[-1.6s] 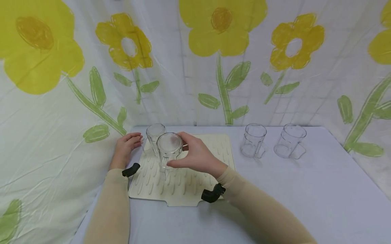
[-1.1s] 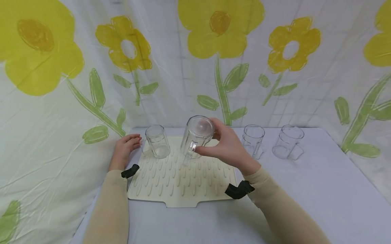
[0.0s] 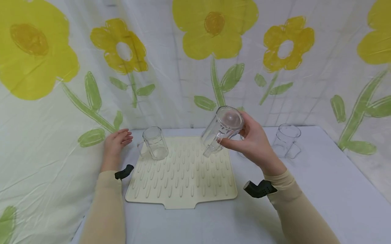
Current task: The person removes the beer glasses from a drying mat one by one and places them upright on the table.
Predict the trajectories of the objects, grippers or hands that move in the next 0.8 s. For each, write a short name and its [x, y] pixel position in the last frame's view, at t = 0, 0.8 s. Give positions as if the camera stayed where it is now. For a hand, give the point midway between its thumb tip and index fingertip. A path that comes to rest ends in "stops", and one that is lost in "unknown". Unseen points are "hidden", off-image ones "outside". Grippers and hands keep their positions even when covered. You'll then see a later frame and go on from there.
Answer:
left hand: [125, 130] [130, 110]

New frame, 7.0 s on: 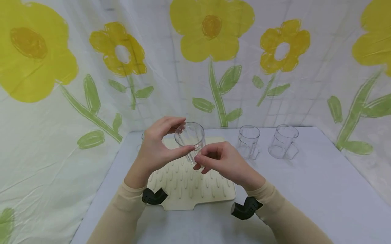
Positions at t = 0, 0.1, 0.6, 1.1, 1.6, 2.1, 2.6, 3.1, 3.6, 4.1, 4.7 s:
clear glass beer mug: [192, 142] [192, 142] [209, 143] [235, 148] [258, 155] [278, 160] [296, 166] [301, 171] stops
left hand: [187, 135] [184, 134] [134, 115] [120, 116] [123, 127] [127, 136] stops
right hand: [193, 162] [194, 162] [214, 164] [241, 166] [266, 171] [288, 176] [306, 183] [310, 186] [310, 187] [309, 185] [311, 142]

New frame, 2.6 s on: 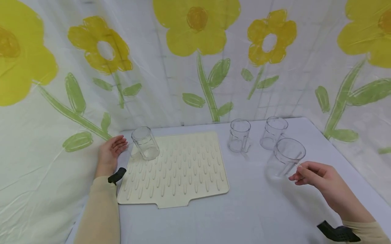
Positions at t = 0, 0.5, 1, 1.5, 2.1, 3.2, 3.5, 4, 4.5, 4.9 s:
clear glass beer mug: [285, 157] [291, 162] stops
right hand: [295, 173] [300, 177] [300, 177] [299, 175] [299, 133] [154, 128] [146, 133] [143, 137] [142, 144] [142, 144]

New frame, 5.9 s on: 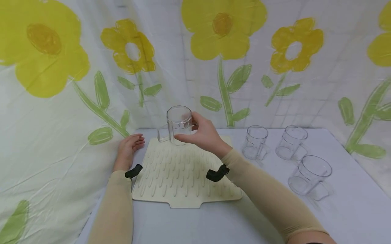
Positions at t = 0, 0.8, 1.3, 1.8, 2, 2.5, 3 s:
clear glass beer mug: [180, 125] [217, 125] [225, 125] stops
left hand: [138, 135] [139, 135] [139, 135] [137, 132] [135, 126] [147, 109] [190, 127]
right hand: [176, 129] [212, 127] [219, 127] stops

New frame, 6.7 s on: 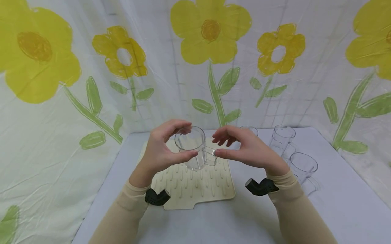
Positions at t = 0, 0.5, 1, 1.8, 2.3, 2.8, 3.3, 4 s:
clear glass beer mug: [192, 147] [195, 149] [193, 146] [218, 149] [237, 158] [253, 166] [256, 170] [256, 171]
left hand: [191, 140] [195, 143] [191, 140] [152, 120] [132, 123] [133, 132] [132, 136] [132, 137]
right hand: [211, 148] [206, 159] [204, 155] [229, 161] [247, 170] [262, 178] [265, 181] [265, 182]

